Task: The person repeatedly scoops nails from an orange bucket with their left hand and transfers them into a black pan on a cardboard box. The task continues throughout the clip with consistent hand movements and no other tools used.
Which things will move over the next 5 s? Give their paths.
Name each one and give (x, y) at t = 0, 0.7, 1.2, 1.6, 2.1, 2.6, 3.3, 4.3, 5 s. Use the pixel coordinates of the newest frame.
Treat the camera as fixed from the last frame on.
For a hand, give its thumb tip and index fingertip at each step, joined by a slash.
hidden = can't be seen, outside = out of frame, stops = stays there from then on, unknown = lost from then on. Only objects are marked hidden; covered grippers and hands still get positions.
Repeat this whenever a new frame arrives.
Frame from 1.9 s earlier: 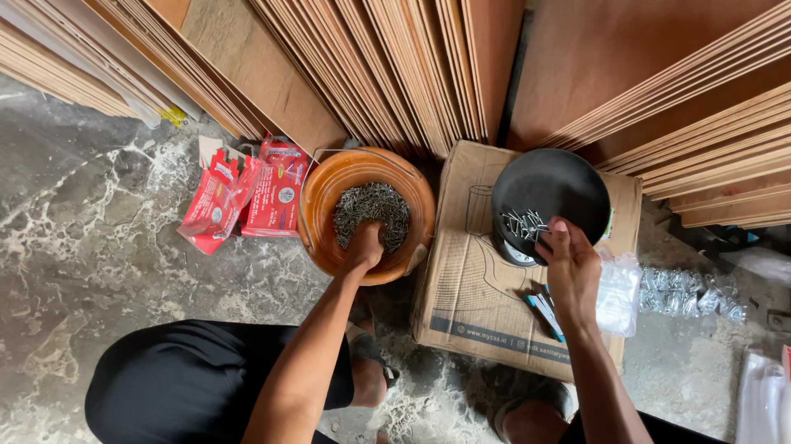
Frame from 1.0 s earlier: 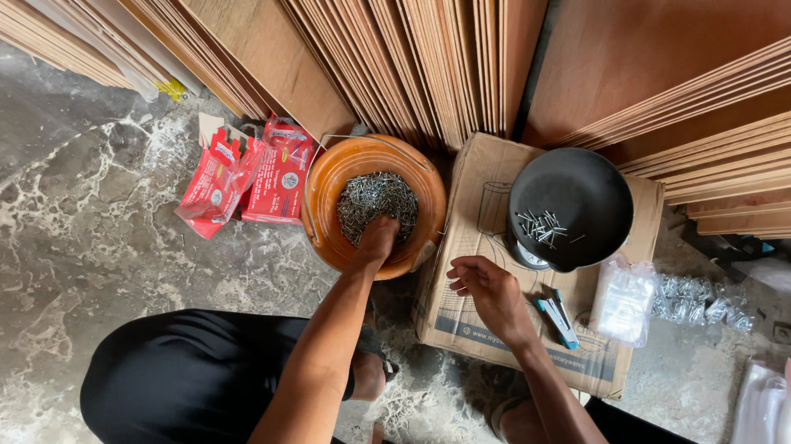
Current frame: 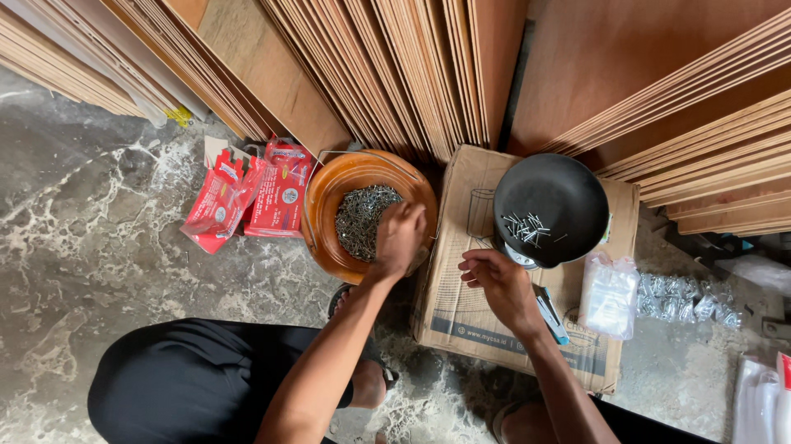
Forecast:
small bunch of nails: (409, 210) (532, 239) hidden hidden hidden hidden hidden hidden hidden
small bunch of nails: hidden hidden hidden hidden hidden hidden (468, 230) (541, 235) hidden
left hand: (420, 216)/(425, 216) (490, 214)/(497, 211) (390, 241)/(398, 232) (393, 245)/(397, 241) (389, 244)/(392, 243) (386, 242)/(392, 237) (459, 219)/(467, 220) (390, 222)/(394, 218) (389, 251)/(396, 242)
right hand: (475, 266)/(463, 258) (557, 225)/(529, 227) (522, 242)/(515, 229) (473, 269)/(461, 260) (470, 270)/(457, 262) (476, 274)/(462, 264) (490, 254)/(479, 240) (550, 235)/(551, 219) (465, 266)/(458, 249)

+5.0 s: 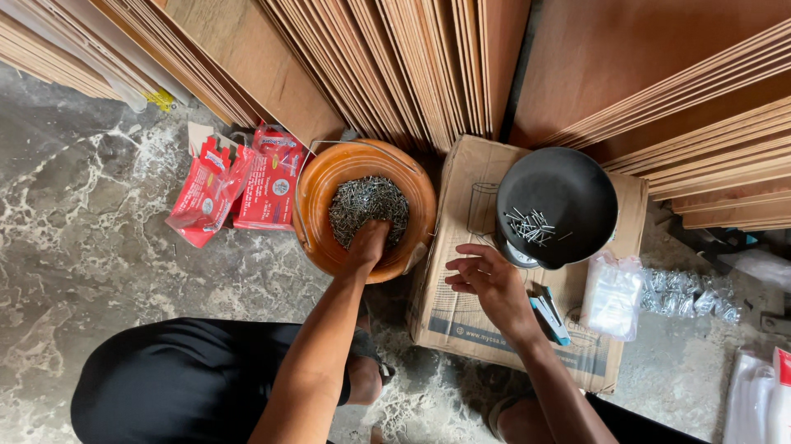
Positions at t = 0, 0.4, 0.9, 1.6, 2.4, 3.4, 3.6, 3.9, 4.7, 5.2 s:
left hand: (385, 245)/(391, 235) (384, 234)/(379, 245) (382, 242)/(378, 250) (379, 242)/(382, 244) (379, 244)/(382, 239) (531, 254)/(539, 249) (490, 218)/(498, 213) (388, 225)/(388, 230) (389, 238)/(391, 235) (388, 240)/(389, 244)
right hand: (465, 268)/(458, 250) (462, 272)/(453, 255) (463, 274)/(453, 260) (462, 277)/(449, 267) (461, 279)/(447, 270) (558, 231)/(531, 226) (565, 233)/(540, 228) (568, 232)/(558, 223) (473, 276)/(460, 264) (469, 277)/(455, 265)

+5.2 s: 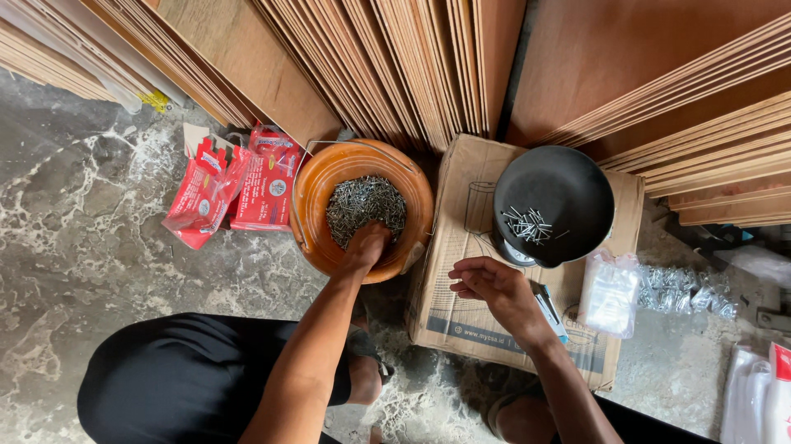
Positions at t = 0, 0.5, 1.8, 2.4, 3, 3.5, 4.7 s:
small bunch of nails: hidden hidden hidden (521, 235) (552, 240) hidden hidden
left hand: (385, 240)/(387, 244) (383, 241)/(386, 248) (388, 222)/(387, 220) (512, 234)/(516, 228) (400, 214)/(402, 218) (380, 238)/(387, 227) (383, 240)/(392, 241)
right hand: (467, 277)/(453, 264) (465, 280)/(450, 267) (457, 282)/(444, 272) (540, 220)/(508, 226) (584, 221)/(555, 224) (511, 245)/(499, 237) (450, 281)/(438, 273)

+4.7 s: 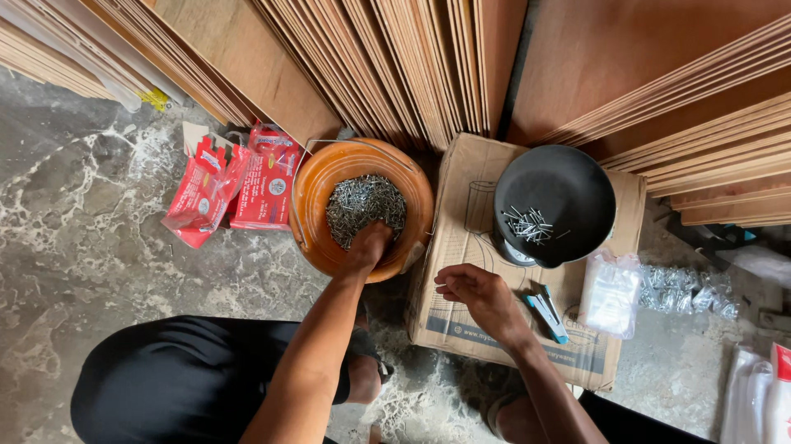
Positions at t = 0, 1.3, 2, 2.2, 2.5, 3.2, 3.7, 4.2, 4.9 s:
small bunch of nails: hidden (398, 210) (552, 236) (555, 236) hidden hidden hidden hidden hidden
left hand: (383, 240)/(392, 241) (399, 214)/(396, 212) (481, 199)/(484, 184) (408, 205)/(414, 197) (375, 240)/(381, 232) (380, 245)/(385, 240) (384, 246)/(385, 251) (378, 252)/(380, 251) (417, 209)/(417, 203)
right hand: (449, 282)/(437, 273) (470, 286)/(456, 273) (571, 231)/(549, 225) (572, 232)/(560, 225) (565, 234)/(551, 223) (448, 280)/(437, 272) (443, 287)/(430, 280) (450, 285)/(436, 278) (468, 279)/(453, 268)

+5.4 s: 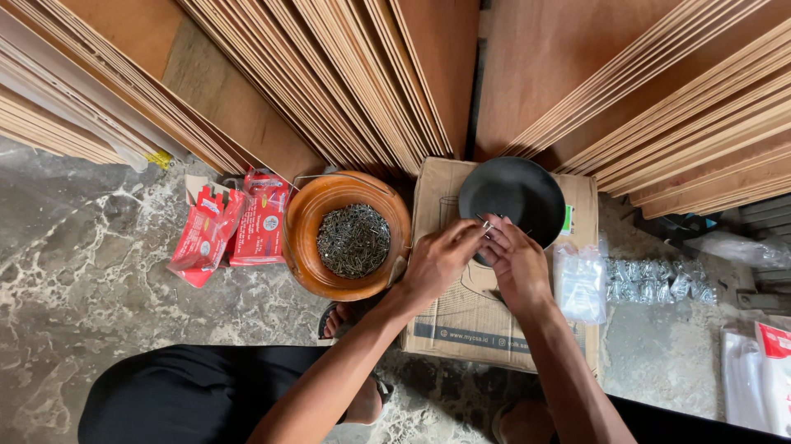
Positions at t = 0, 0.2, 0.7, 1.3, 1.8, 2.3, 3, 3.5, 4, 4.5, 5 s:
small bunch of nails: (487, 229) (509, 229) hidden hidden hidden hidden hidden hidden hidden hidden hidden
small bunch of nails: hidden hidden hidden hidden hidden hidden (380, 224) (479, 236) (506, 233) hidden hidden
left hand: (480, 239)/(486, 232) (447, 211)/(448, 200) (362, 255)/(368, 239) (366, 253)/(372, 254) (364, 258)/(369, 270) (359, 257)/(362, 247) (381, 222)/(378, 225) (485, 254)/(472, 242) (363, 233)/(364, 223) (362, 262)/(365, 251) (372, 253)/(369, 251)
right hand: (504, 222)/(488, 217) (525, 220)/(511, 217) (480, 250)/(469, 240) (428, 288)/(417, 283) (427, 287)/(416, 283) (431, 283)/(419, 278) (431, 279)/(419, 270) (496, 231)/(486, 222) (514, 233)/(516, 219) (455, 256)/(448, 244) (422, 281)/(414, 273)

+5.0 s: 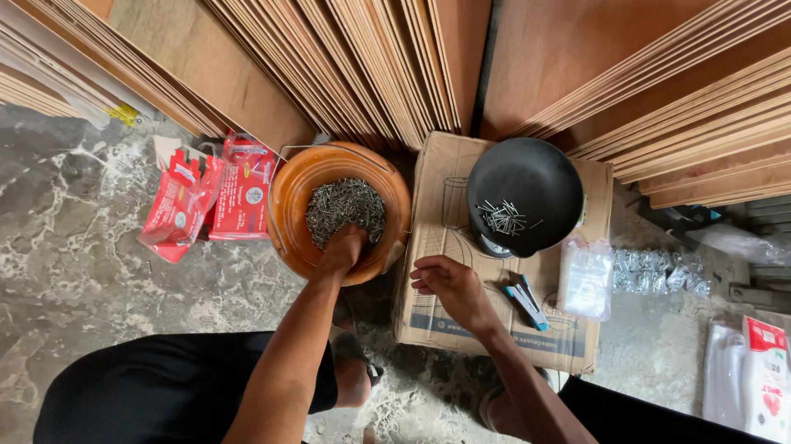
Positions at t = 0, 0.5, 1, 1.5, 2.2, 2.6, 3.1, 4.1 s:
small bunch of nails: hidden hidden hidden (378, 207) (505, 249) (527, 233) hidden hidden
left hand: (367, 236)/(364, 232) (356, 242)/(360, 244) (357, 241)/(365, 229) (383, 211)/(379, 214) (511, 237)/(504, 228) (383, 207)/(384, 205) (346, 241)/(357, 232) (352, 243)/(354, 238)
right hand: (424, 274)/(414, 264) (422, 279)/(410, 270) (430, 274)/(418, 266) (436, 274)/(425, 263) (535, 226)/(497, 231) (550, 218)/(527, 214) (497, 230)/(485, 222) (428, 272)/(414, 263)

